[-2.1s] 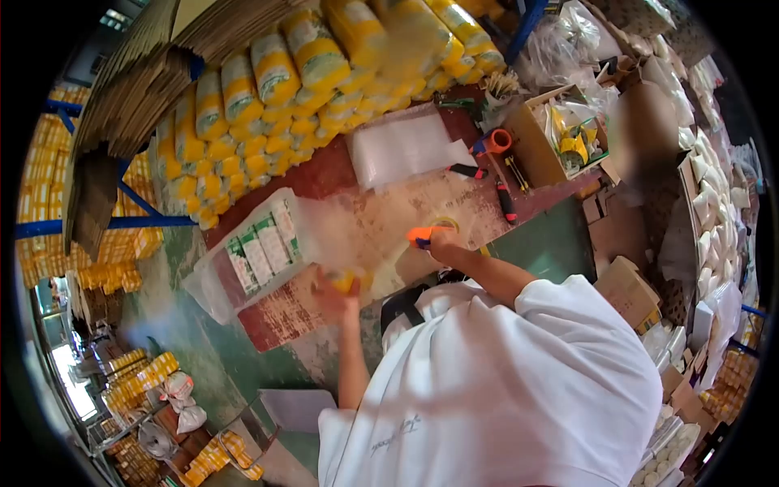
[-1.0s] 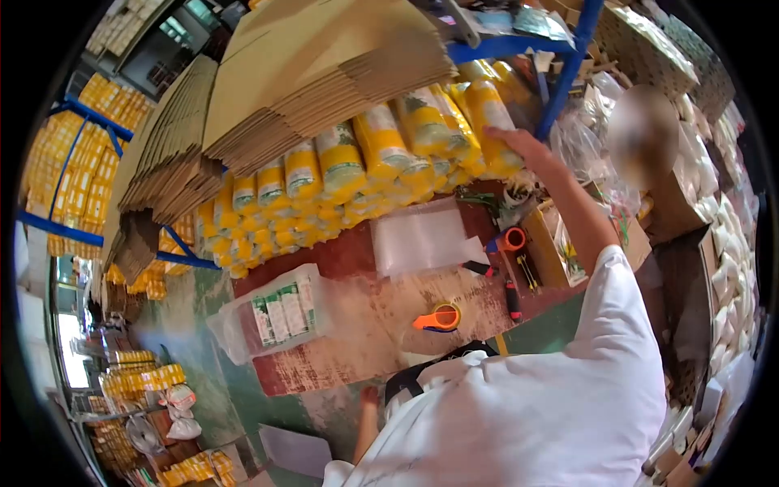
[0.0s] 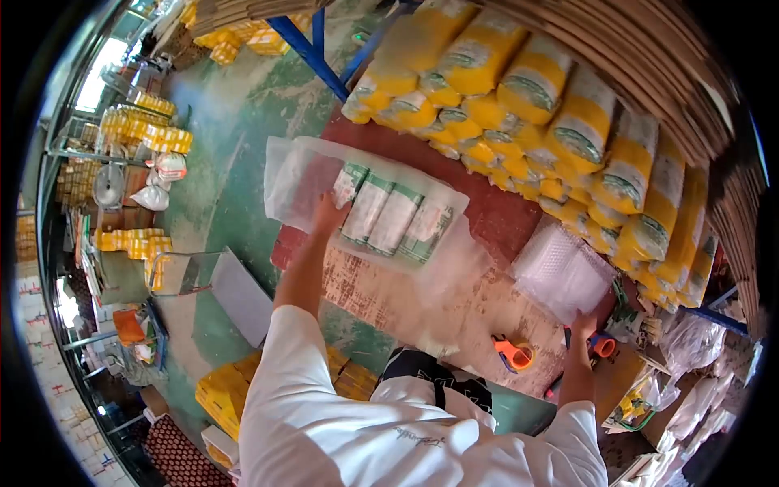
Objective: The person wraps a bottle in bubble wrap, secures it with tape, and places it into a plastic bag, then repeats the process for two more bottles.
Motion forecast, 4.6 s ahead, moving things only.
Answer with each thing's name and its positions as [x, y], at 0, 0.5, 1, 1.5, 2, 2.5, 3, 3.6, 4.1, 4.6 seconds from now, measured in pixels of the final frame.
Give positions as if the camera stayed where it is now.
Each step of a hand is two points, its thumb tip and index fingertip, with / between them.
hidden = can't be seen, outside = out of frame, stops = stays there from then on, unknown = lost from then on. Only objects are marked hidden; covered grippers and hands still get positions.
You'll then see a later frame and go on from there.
green and white bottle: [347, 186] [335, 192] [366, 317] [499, 439] [497, 454] [486, 435] [486, 435] [470, 425] [438, 390] [440, 347]
bubble wrap sleeve: [564, 272] [564, 272] [561, 282] [582, 334] [556, 391] [541, 388] [536, 391] [475, 362] [434, 382] [446, 355]
left hand: [349, 205]/[332, 190] [344, 187]/[326, 179] [327, 295]/[380, 297] [487, 426]/[521, 418] [483, 450]/[515, 429] [478, 436]/[495, 414] [482, 439]/[494, 412] [419, 447]/[451, 416] [429, 373]/[450, 377] [430, 339]/[452, 336]
right hand: [578, 307]/[592, 310] [594, 326]/[594, 326] [578, 317]/[575, 315] [566, 379]/[572, 377] [532, 416]/[534, 407] [553, 403]/[551, 403] [512, 465]/[519, 462] [496, 409]/[467, 399] [458, 403]/[458, 407] [462, 364]/[468, 365]

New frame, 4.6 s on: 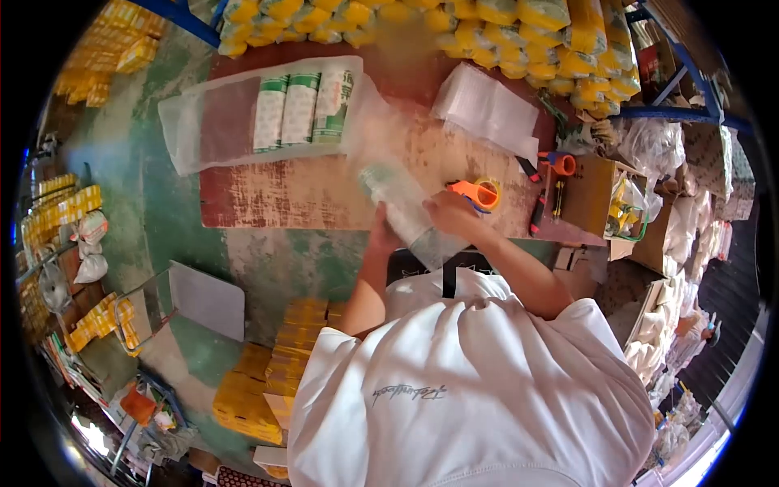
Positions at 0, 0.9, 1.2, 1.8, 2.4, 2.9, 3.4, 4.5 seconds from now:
orange and blue tape dispenser: [476, 194] [476, 194] [476, 194] [476, 194] [476, 194] [475, 192] [458, 218] [441, 193]
green and white bottle: [396, 205] [404, 205] [407, 205] [403, 196] [413, 186] [418, 174] [405, 196] [396, 183]
bubble wrap sleeve: [408, 217] [412, 208] [412, 207] [416, 202] [416, 202] [416, 182] [387, 201] [382, 190]
left hand: [382, 201]/[403, 193] [383, 207]/[381, 201] [382, 193]/[386, 188] [379, 176]/[389, 170] [421, 191]/[394, 185] [425, 191]/[417, 151] [416, 202]/[427, 174] [421, 196]/[419, 156]
right hand: [426, 207]/[434, 210] [429, 232]/[423, 224] [424, 225]/[428, 222] [404, 208]/[414, 185] [422, 213]/[432, 200] [464, 202]/[480, 193] [460, 225]/[465, 219] [442, 191]/[449, 215]

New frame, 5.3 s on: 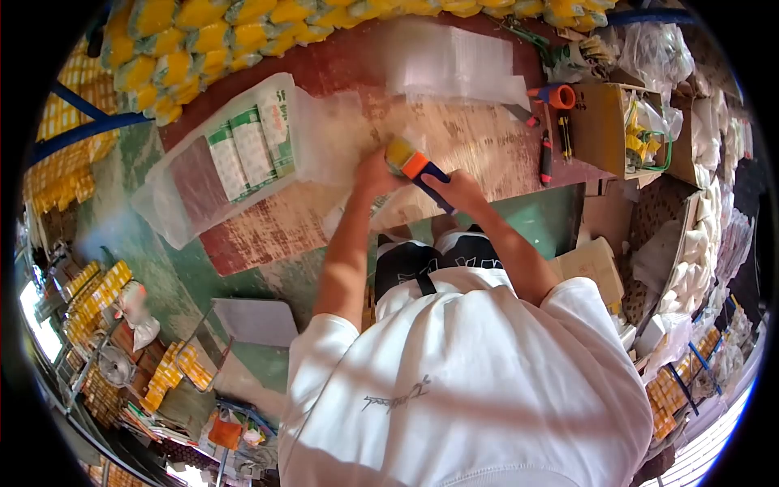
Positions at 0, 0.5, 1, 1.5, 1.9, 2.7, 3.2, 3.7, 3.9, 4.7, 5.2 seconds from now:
orange and blue tape dispenser: [426, 175] [424, 175] [416, 174] [422, 178] [437, 184] [462, 192] [404, 183] [409, 191] [410, 189] [405, 187] [394, 188]
green and white bottle: [380, 178] [379, 183] [369, 193] [380, 185] [371, 182] [413, 154] [414, 153] [416, 151] [409, 149] [394, 146] [383, 142]
bubble wrap sleeve: [371, 189] [372, 193] [361, 203] [377, 196] [364, 194] [403, 165] [414, 153] [416, 151] [409, 149] [394, 146] [383, 140]
left hand: [409, 185]/[390, 149] [408, 188]/[385, 148] [402, 182]/[378, 147] [404, 186]/[376, 149] [401, 185]/[371, 145] [439, 153]/[416, 122] [397, 194]/[391, 192] [403, 193]/[377, 167] [400, 192]/[371, 165] [396, 197]/[364, 170] [393, 196]/[357, 175]
right hand: [423, 177]/[441, 195] [421, 176]/[442, 193] [415, 174]/[435, 193] [418, 179]/[439, 191] [430, 187]/[451, 197] [460, 197]/[459, 203] [402, 184]/[425, 196] [406, 189]/[430, 201] [408, 188]/[432, 202] [403, 188]/[428, 200] [389, 188]/[419, 196]

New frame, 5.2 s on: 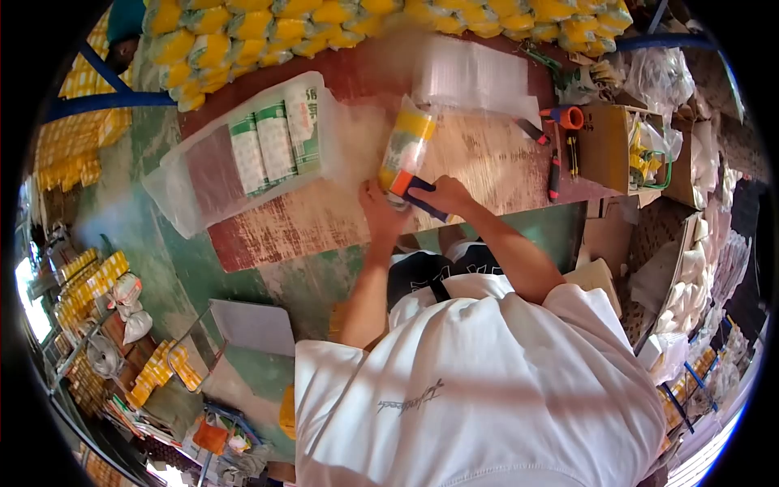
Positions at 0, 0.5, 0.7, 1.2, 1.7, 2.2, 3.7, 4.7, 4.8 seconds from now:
orange and blue tape dispenser: [416, 191] [414, 201] [411, 202] [409, 208] [413, 210] [421, 212] [515, 171] stops
green and white bottle: [407, 149] [403, 159] [404, 155] [398, 160] [391, 169] [392, 171] [449, 223] [465, 215] [464, 213]
bubble wrap sleeve: [407, 146] [403, 156] [404, 154] [398, 159] [391, 167] [392, 169] [449, 223] [465, 215] [464, 213]
left hand: [412, 201]/[379, 178] [410, 214]/[379, 183] [407, 204]/[375, 184] [404, 212]/[370, 193] [400, 220]/[364, 191] [399, 222]/[367, 190] [422, 207]/[448, 200] [456, 223]/[447, 229] [466, 233]/[459, 237]
right hand: [411, 191]/[437, 203] [407, 205]/[434, 208] [405, 206]/[433, 209] [404, 214]/[431, 213] [411, 216]/[436, 215] [412, 214]/[436, 211] [495, 261]/[488, 244] [477, 205]/[484, 203] [469, 201]/[474, 199]

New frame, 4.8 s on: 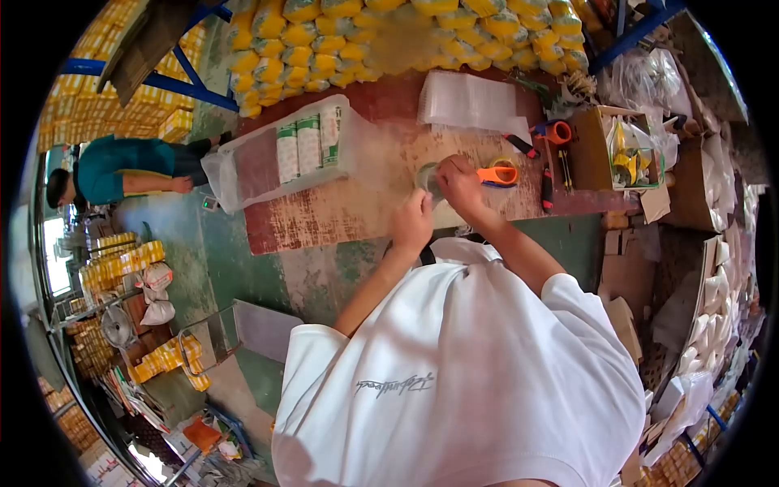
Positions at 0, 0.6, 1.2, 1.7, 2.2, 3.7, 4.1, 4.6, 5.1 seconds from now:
orange and blue tape dispenser: [498, 173] [498, 173] [498, 173] [498, 173] [495, 173] [456, 181] [456, 186] [431, 175] [412, 171]
green and white bottle: [431, 183] [430, 186] [431, 177] [429, 183] [431, 172] [426, 171] [419, 169] [407, 158] [387, 170]
bubble wrap sleeve: [431, 183] [430, 186] [431, 177] [429, 183] [431, 172] [426, 171] [419, 169] [407, 158] [387, 170]
left hand: [429, 195]/[425, 200] [425, 195]/[425, 190] [432, 178]/[426, 171] [432, 185]/[413, 177] [436, 173]/[423, 163] [437, 161]/[427, 155] [423, 159]/[417, 155] [405, 153]/[405, 136] [364, 172]/[352, 160]
right hand: [439, 178]/[441, 174] [435, 194]/[435, 189] [430, 187]/[439, 174] [435, 179]/[449, 175] [488, 187]/[498, 173] [455, 187]/[463, 196] [458, 191]/[467, 201] [433, 181]/[447, 190] [405, 178]/[429, 175]

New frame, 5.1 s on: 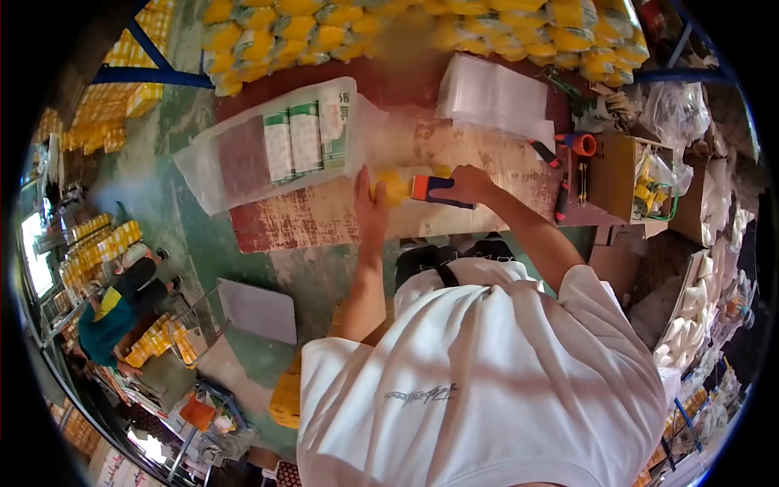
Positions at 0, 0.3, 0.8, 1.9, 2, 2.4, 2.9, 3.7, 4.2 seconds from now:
orange and blue tape dispenser: [438, 189] [420, 191] [471, 178] [492, 197] [486, 199] [485, 209] [431, 207] [481, 216] [520, 227]
green and white bottle: [408, 183] [398, 192] [407, 189] [444, 187] [437, 186] [422, 188] [398, 197] [433, 202] [442, 199]
bubble wrap sleeve: [408, 183] [398, 192] [407, 189] [444, 187] [437, 186] [422, 188] [398, 197] [433, 202] [442, 199]
left hand: [381, 184]/[365, 168] [367, 192]/[357, 184] [425, 210]/[413, 182] [448, 203]/[454, 168] [442, 204]/[447, 163] [426, 200]/[427, 156] [407, 214]/[389, 174] [415, 217]/[414, 183] [459, 219]/[469, 189]
right hand: [431, 198]/[453, 189] [416, 199]/[436, 181] [464, 186]/[490, 179] [484, 201]/[497, 203] [476, 204]/[491, 204] [477, 211]/[491, 215] [421, 211]/[448, 210] [470, 219]/[496, 216] [511, 228]/[524, 232]

